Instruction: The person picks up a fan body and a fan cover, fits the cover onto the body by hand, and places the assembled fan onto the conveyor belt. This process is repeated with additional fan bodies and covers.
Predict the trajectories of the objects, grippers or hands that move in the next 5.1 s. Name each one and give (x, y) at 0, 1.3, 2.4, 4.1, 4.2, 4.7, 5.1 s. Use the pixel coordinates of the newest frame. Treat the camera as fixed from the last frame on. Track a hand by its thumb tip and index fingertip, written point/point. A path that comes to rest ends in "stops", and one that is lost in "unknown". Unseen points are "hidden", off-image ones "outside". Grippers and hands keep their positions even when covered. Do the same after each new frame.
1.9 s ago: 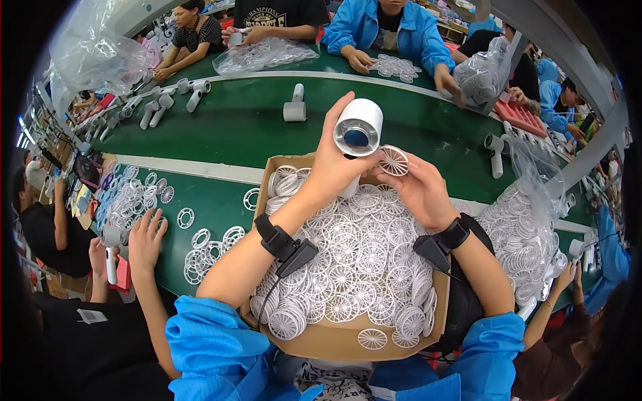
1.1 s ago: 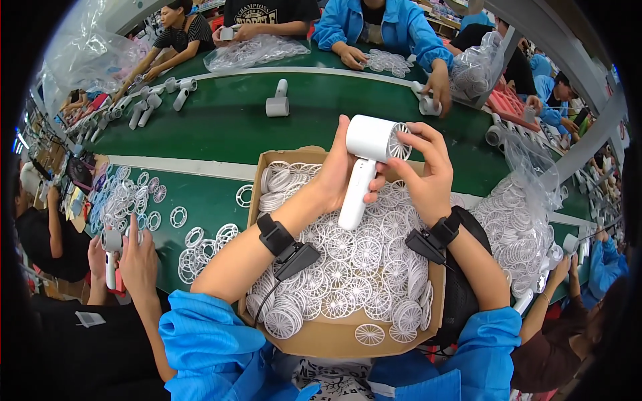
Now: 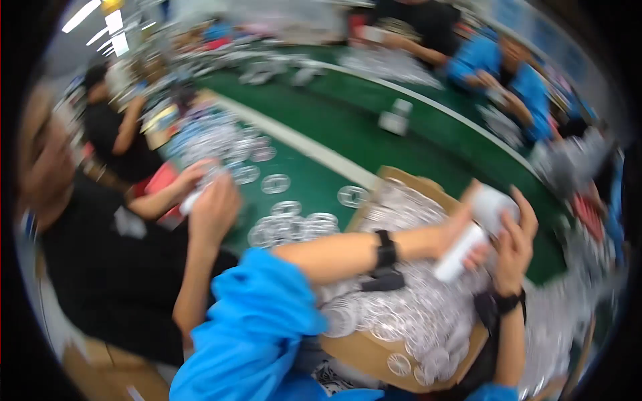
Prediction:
white handheld fan body: (480, 223) (483, 230) (457, 178) (424, 155) stops
white handheld fan body: hidden hidden hidden (565, 253) (572, 239) (479, 176) (460, 170)
left hand: (470, 183)/(490, 239) (499, 217)/(506, 199) (472, 168)/(456, 151) (481, 231)/(484, 229) (480, 228)/(483, 225) (489, 162)/(486, 154) (477, 168)/(460, 145)
right hand: (500, 229)/(501, 208) (525, 214)/(516, 201) (476, 236)/(470, 228) (574, 252)/(576, 251) (566, 245)/(567, 248) (497, 214)/(491, 209) (435, 267)/(437, 255)

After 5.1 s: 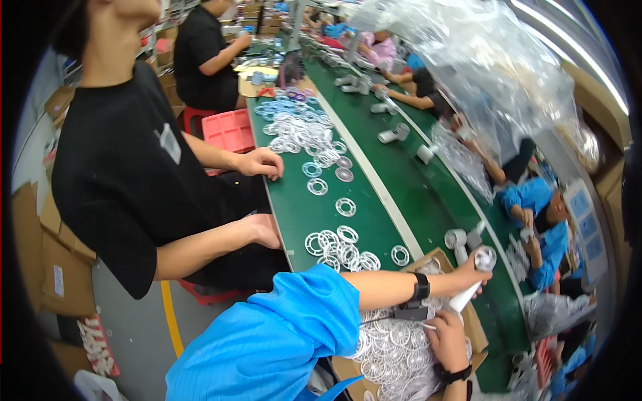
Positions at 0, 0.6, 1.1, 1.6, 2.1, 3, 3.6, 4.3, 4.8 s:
white handheld fan body: (478, 271) (475, 281) (474, 280) (466, 276) (462, 296) (472, 302) (459, 292) (449, 238) (449, 238)
round white spoked fan cover: (429, 326) (484, 306) (482, 305) (482, 297) (482, 299) (485, 301) (479, 286) (452, 231) (452, 231)
left hand: (492, 275)/(487, 253) (490, 305)/(505, 259) (488, 301)/(506, 256) (482, 292)/(495, 255) (474, 310)/(491, 281) (486, 302)/(496, 287) (478, 307)/(484, 286) (468, 308)/(471, 308) (463, 311)/(465, 312)
right hand: (426, 332)/(431, 324) (486, 306)/(487, 300) (487, 306)/(486, 298) (487, 308)/(490, 297) (479, 307)/(494, 299) (489, 307)/(499, 293) (496, 305)/(490, 294) (501, 313)/(490, 312) (519, 381)/(519, 385)

